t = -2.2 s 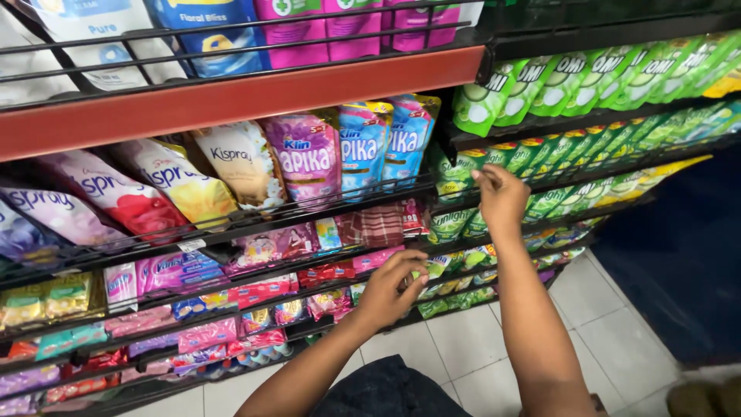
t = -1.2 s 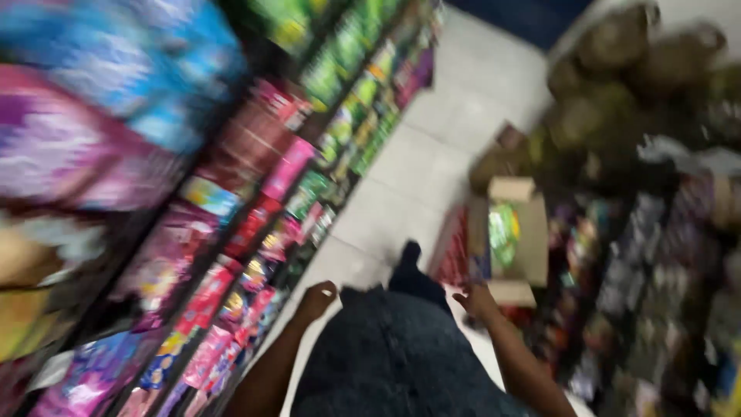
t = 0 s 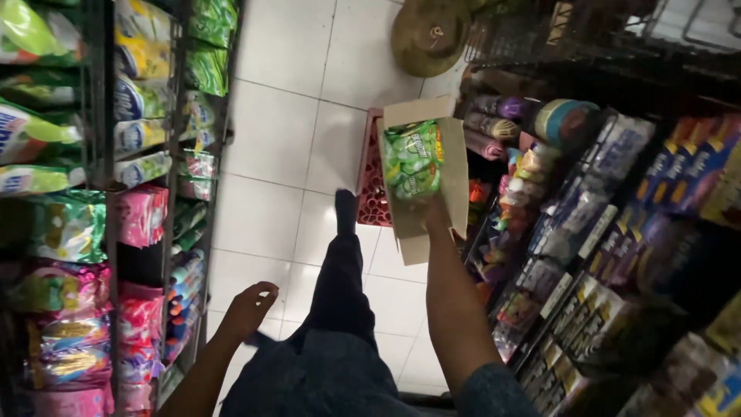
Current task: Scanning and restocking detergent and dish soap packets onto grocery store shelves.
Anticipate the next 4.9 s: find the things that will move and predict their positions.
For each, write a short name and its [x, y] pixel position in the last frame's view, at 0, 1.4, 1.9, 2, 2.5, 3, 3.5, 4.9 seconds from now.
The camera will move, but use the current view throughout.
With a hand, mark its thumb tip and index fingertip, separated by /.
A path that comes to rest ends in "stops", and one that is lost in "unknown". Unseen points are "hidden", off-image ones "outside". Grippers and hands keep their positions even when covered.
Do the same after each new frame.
green Ekonomi dish soap pouch: [415, 164] [226, 332] outside outside outside outside outside outside
left hand: [275, 293]/[275, 290] [209, 407]/[197, 392] outside outside outside outside outside outside
right hand: [421, 209]/[420, 204] [237, 343]/[243, 333] outside outside outside outside outside outside

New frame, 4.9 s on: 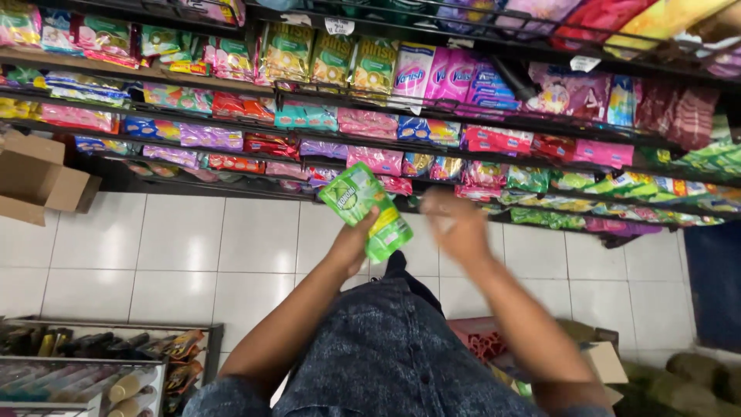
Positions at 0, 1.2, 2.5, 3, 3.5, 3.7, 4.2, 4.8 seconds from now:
green Ekonomi dish soap pouch: [366, 211] [318, 192] [364, 208] [332, 175] [336, 176] [332, 177] [318, 184] [401, 178]
black handheld barcode scanner: [512, 75] [452, 201] [420, 212] [421, 229] [421, 226] [450, 173] [483, 55] [487, 58]
left hand: [376, 208]/[383, 207] [348, 228]/[328, 189] [376, 250]/[363, 197] [354, 216]/[326, 172] [357, 218]/[330, 172] [357, 218]/[336, 177] [346, 220]/[326, 187] [398, 227]/[392, 187]
right hand: [434, 205]/[433, 201] [441, 227]/[451, 219] [399, 241]/[415, 226] [417, 252]/[417, 243] [418, 252]/[421, 246] [450, 205]/[458, 176] [457, 67]/[479, 60] [391, 225]/[405, 181]

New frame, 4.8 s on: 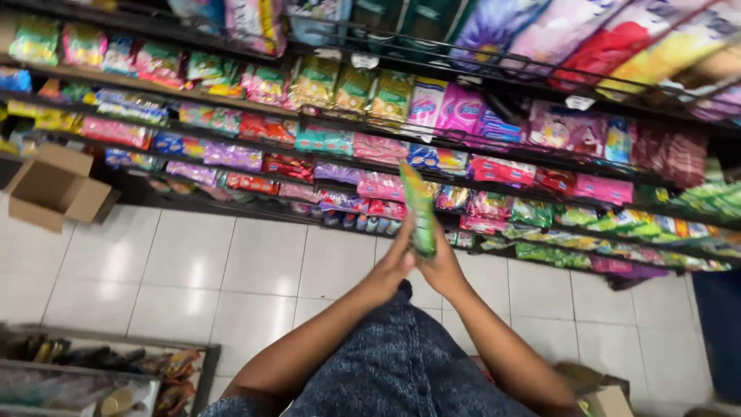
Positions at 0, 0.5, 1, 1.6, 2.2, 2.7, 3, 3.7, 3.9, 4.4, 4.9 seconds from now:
green Ekonomi dish soap pouch: [418, 211] [486, 290] [672, 303] outside outside outside outside outside outside outside outside
left hand: [413, 256]/[409, 218] [464, 289]/[468, 281] [621, 288]/[617, 280] outside outside outside outside outside outside outside outside
right hand: [406, 254]/[421, 214] [453, 310]/[455, 293] [583, 309]/[595, 292] outside outside outside outside outside outside outside outside

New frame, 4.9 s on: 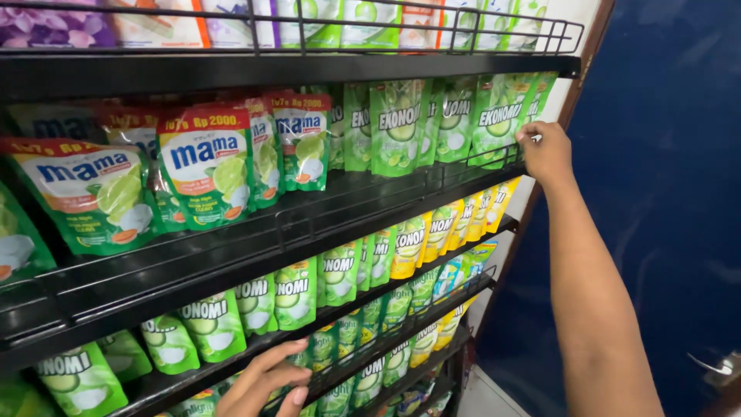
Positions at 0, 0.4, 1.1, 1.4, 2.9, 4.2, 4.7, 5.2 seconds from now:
left hand: [303, 383]/[302, 375] outside outside outside outside outside outside outside
right hand: [519, 136]/[523, 131] [531, 256]/[526, 262] outside outside outside outside outside outside

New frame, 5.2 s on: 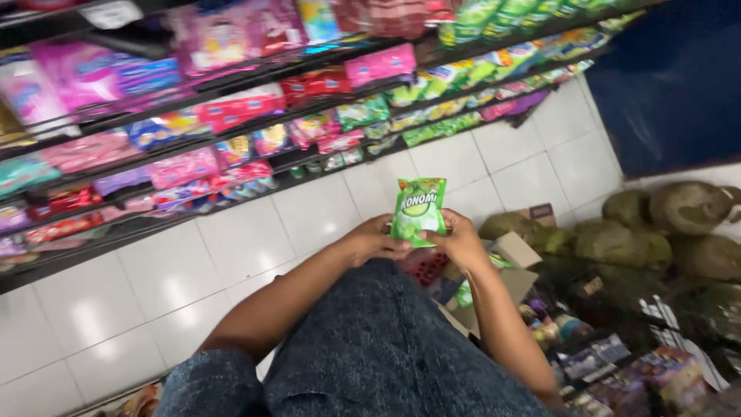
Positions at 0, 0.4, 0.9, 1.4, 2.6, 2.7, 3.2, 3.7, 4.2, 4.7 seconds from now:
green Ekonomi dish soap pouch: [419, 211] [295, 236] [149, 240] [82, 258] [90, 235] [87, 236] [108, 232] [300, 230] [422, 187] [570, 110]
black handheld barcode scanner: [130, 41] [130, 41] [130, 41] [139, 13] [85, 56] [96, 27] [126, 50] [126, 50] [126, 50] hidden
left hand: [408, 246]/[408, 223] [280, 225]/[308, 231] [147, 250]/[148, 231] [68, 270]/[77, 251] [52, 259]/[59, 234] [46, 262]/[59, 232] [81, 254]/[91, 220] [262, 237]/[267, 212] [408, 170]/[410, 182] [553, 103]/[562, 80]
right hand: [421, 235]/[422, 218] [285, 274]/[275, 264] [152, 180]/[138, 155] [153, 40]/[174, 19] [117, 79]/[104, 40] [123, 53]/[127, 34] [137, 284]/[117, 225] [306, 260]/[306, 231] [411, 214]/[415, 191] [557, 126]/[555, 110]

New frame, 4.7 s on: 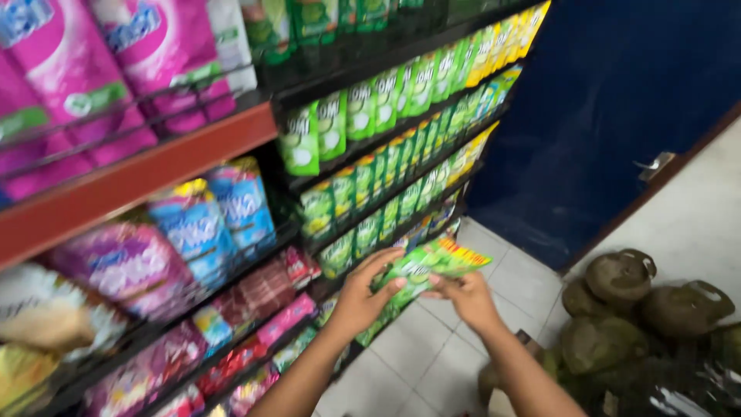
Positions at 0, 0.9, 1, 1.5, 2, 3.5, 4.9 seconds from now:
green Ekonomi dish soap pouch: [431, 268] outside outside outside outside outside hidden
left hand: [401, 281]/[401, 259] [401, 185]/[399, 176] [414, 180]/[411, 172] [459, 159]/[456, 152] [462, 155]/[459, 151] [467, 245]/[468, 241] [433, 356]/[430, 358]
right hand: [434, 277]/[428, 263] outside outside outside outside [566, 131]/[560, 138] [510, 375]/[524, 374]

